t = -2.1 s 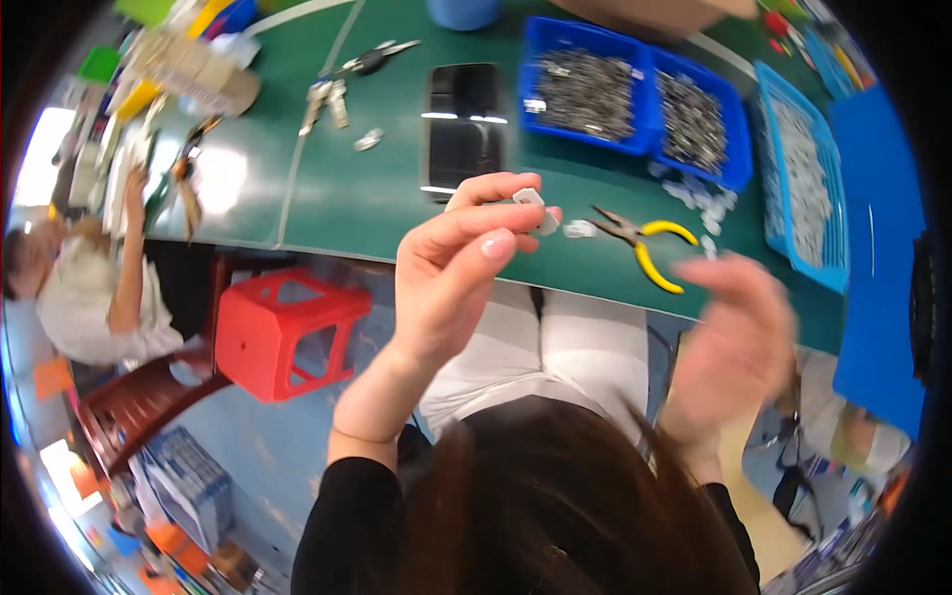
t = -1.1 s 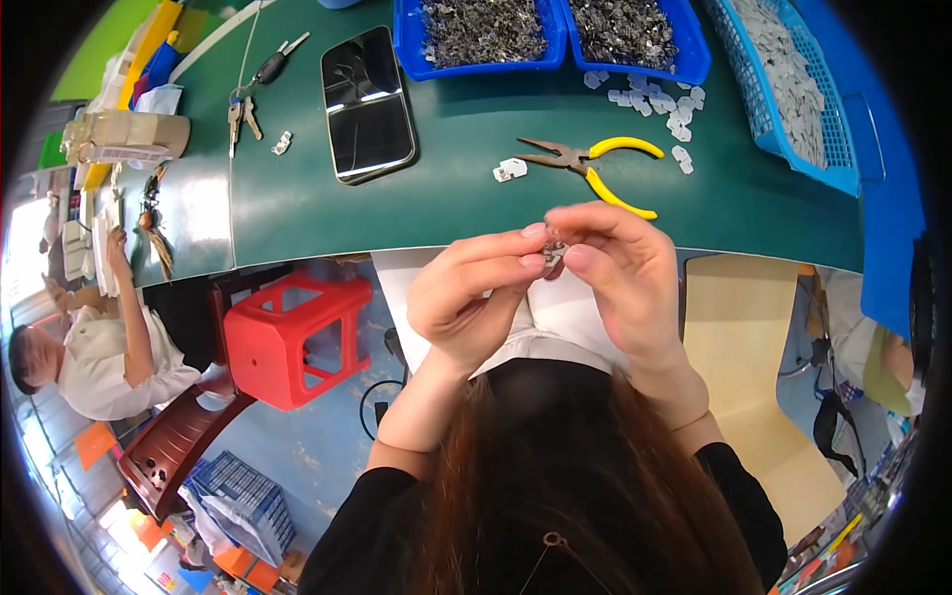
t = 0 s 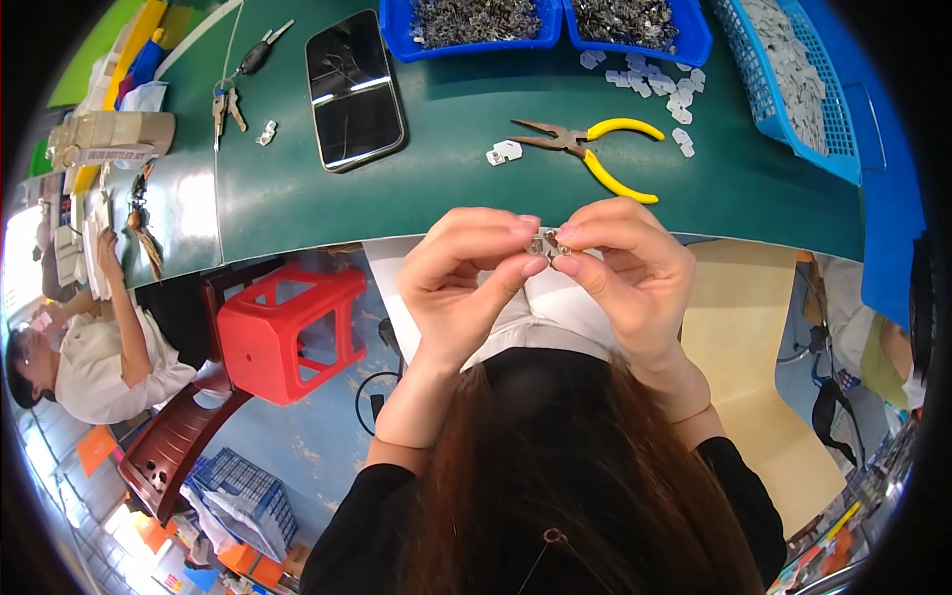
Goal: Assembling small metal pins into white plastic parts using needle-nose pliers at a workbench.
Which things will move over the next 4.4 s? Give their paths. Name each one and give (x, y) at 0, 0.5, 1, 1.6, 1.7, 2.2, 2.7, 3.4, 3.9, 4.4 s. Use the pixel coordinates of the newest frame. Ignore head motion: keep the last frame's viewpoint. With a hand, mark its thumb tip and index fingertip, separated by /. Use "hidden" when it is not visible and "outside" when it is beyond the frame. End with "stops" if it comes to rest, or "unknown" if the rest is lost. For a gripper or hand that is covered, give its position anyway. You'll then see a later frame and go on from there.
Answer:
white plastic part with metal clip attached: (546, 244) (553, 245) (549, 240) (464, 272) (385, 234) hidden hidden hidden hidden hidden
small white plastic part: (504, 152) (504, 152) (504, 152) (504, 152) (504, 152) (504, 152) (504, 152) (504, 152) (506, 157) (487, 143)
left hand: (537, 264)/(517, 237) (527, 259)/(524, 242) (529, 259)/(525, 242) (432, 243)/(487, 205) (353, 215)/(392, 181) unknown
right hand: (564, 264)/(565, 240) (563, 265)/(560, 229) (562, 258)/(568, 242) (502, 274)/(481, 250) (505, 266)/(484, 236) (607, 216)/(596, 194) (599, 233)/(588, 216) (665, 160)/(651, 151) (627, 141)/(622, 105) (589, 176)/(607, 123)

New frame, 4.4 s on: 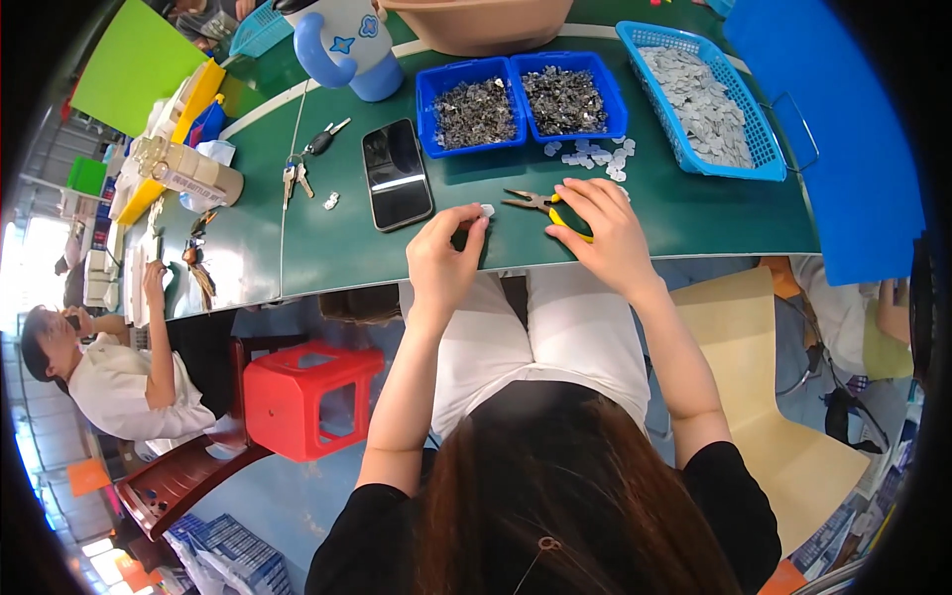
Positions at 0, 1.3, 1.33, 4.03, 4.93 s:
small white plastic part: (485, 211) (516, 91) (516, 91) hidden (525, 94)
left hand: (480, 222)/(477, 211) (506, 96)/(509, 90) (507, 97)/(510, 91) unknown
right hand: (557, 230)/(564, 190) (562, 112)/(559, 105) (563, 112)/(559, 105) (596, 104)/(603, 101) (556, 90)/(546, 79)

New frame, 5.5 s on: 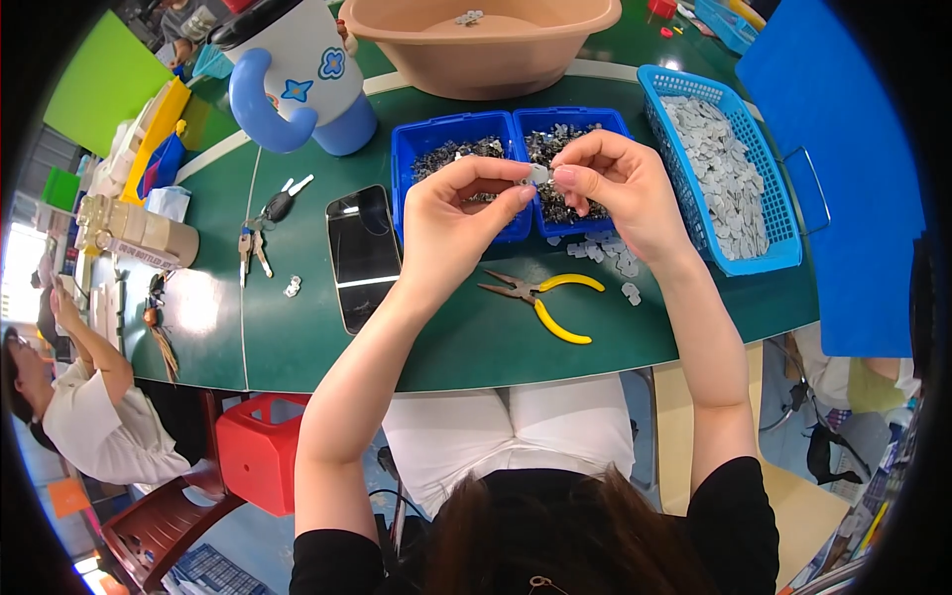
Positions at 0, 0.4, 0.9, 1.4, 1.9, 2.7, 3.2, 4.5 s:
small metal clip: (552, 177) (548, 178) (551, 183) (552, 182) (563, 183) (551, 188) (545, 191) (527, 176)
left hand: (528, 192)/(526, 171) (526, 196)/(527, 176) (535, 207)/(537, 187) (534, 208)/(536, 187) (538, 208)/(540, 190) (538, 208)/(541, 195) (528, 183)/(530, 175) (509, 177)/(510, 166)
right hand: (562, 175)/(559, 163) (560, 176)/(557, 169) (565, 171)/(561, 167) (564, 171)/(560, 166) (566, 167)/(565, 165) (561, 177)/(562, 179) (560, 184)/(559, 175) (569, 16)/(543, 57)

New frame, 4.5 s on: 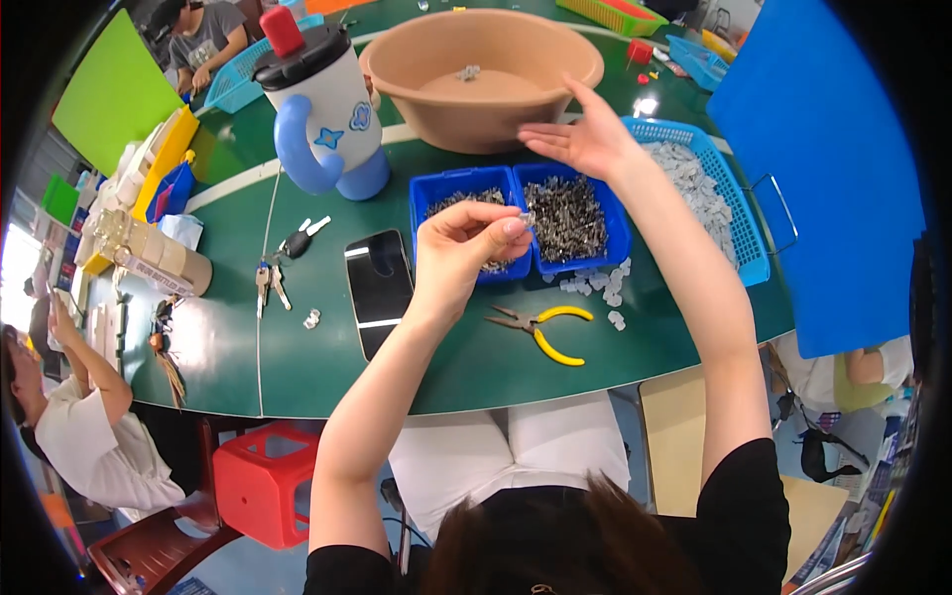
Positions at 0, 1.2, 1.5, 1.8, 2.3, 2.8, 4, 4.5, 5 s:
small white plastic part: (527, 220) (496, 192) (519, 209) (535, 233) (538, 238) (541, 241) (541, 242) (535, 238) (530, 241)
small metal clip: (528, 222) (523, 213) (522, 211) (538, 234) (541, 238) (549, 243) (543, 242) (537, 238) hidden
tan plastic basin: (482, 77) (421, 13) stops
left hand: (515, 223)/(514, 213) (482, 191)/(485, 188) (506, 206)/(508, 201) (523, 235)/(524, 224) (527, 243)/(526, 231) (530, 248)/(529, 235) (524, 243)/(534, 230) stops
right hand: (561, 78)/(536, 113) (492, 49)/(480, 56) (532, 228)/(522, 210) (544, 244)/(538, 233) (548, 250)/(543, 229) (552, 261)/(548, 235) (555, 242)/(547, 228) (548, 241)/(540, 229) (539, 240)/(533, 230)

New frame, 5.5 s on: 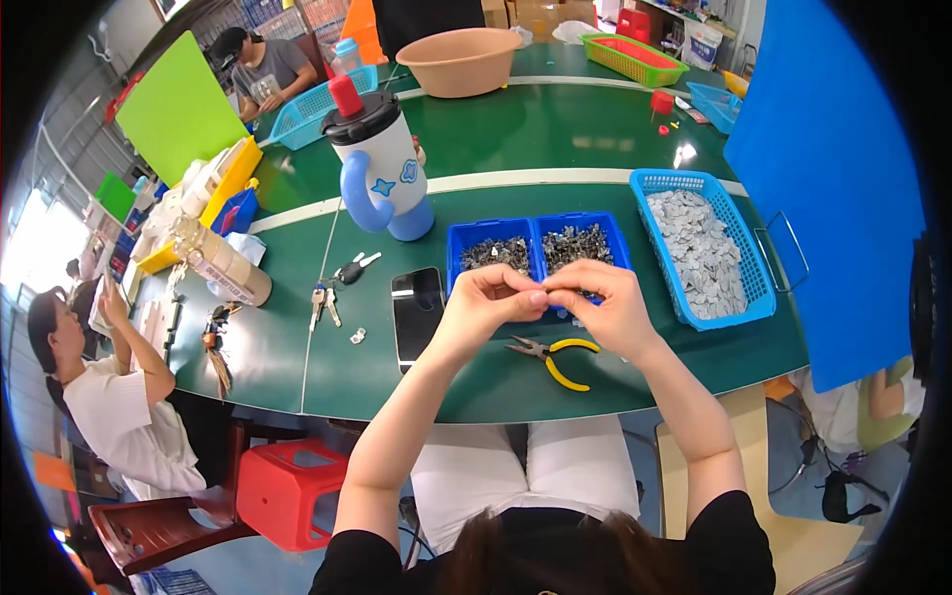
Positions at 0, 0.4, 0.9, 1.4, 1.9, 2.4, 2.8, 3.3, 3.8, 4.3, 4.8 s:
left hand: (538, 298)/(535, 294) (535, 389)/(534, 387) (532, 425)/(535, 421) (529, 425)/(533, 420) (535, 425)/(537, 421) (534, 429)/(537, 424) (522, 428)/(525, 423) (524, 432)/(526, 426) stops
right hand: (556, 295)/(551, 284) (550, 399)/(547, 384) (548, 429)/(546, 422) (547, 432)/(543, 425) (552, 431)/(548, 423) (551, 435)/(548, 428) (543, 434)/(541, 426) (544, 436)/(544, 425) (544, 435)/(546, 425) (546, 433)/(548, 425) (552, 433)/(545, 425)

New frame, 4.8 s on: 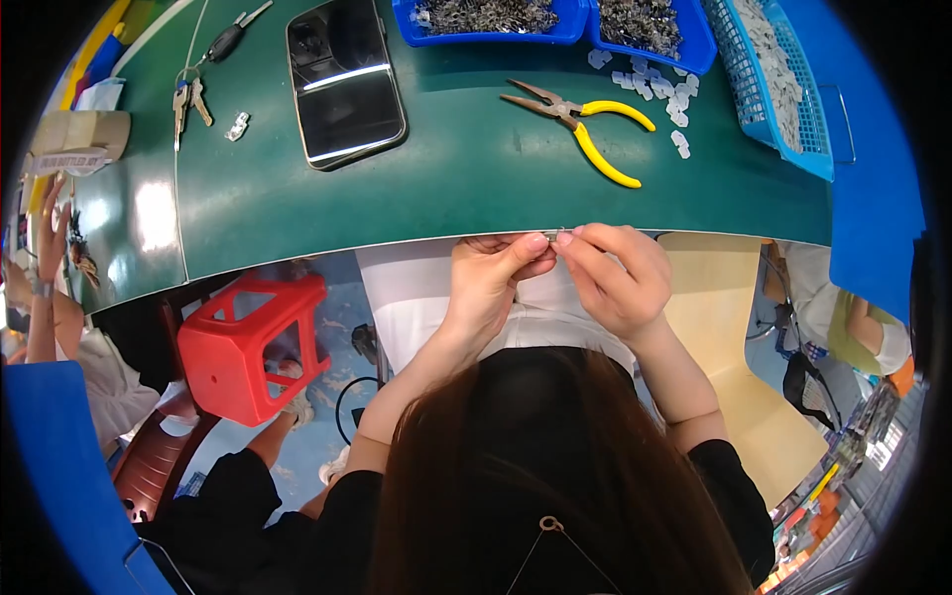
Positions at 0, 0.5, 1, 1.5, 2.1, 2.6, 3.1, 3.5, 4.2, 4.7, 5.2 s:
small white plastic part: (550, 235) (550, 235) (555, 232) (552, 233) (555, 233) (572, 264) (588, 293) (602, 317) (606, 342) (604, 344) (598, 321)
small metal clip: (556, 235) (556, 234) (561, 229) (558, 232) (561, 230) (578, 262) (597, 292) (617, 311) (621, 333) (623, 336) (618, 310)
left hand: (536, 238)/(537, 227) (530, 242)/(535, 229) (537, 234)/(542, 226) (533, 238)/(535, 227) (539, 234)/(541, 223) (548, 261)/(547, 256) (569, 295)/(566, 276) (580, 324)/(593, 306) (582, 342)/(598, 335) (581, 351)/(593, 339) (569, 326)/(586, 314)
right hand: (572, 248)/(569, 237) (573, 248)/(569, 238) (572, 247)/(566, 237) (572, 246)/(577, 226) (568, 244)/(580, 228) (576, 284)/(578, 254) (601, 306)/(601, 281) (624, 325)/(622, 302) (620, 349)/(622, 327) (618, 352)/(619, 329) (612, 331)/(612, 308)

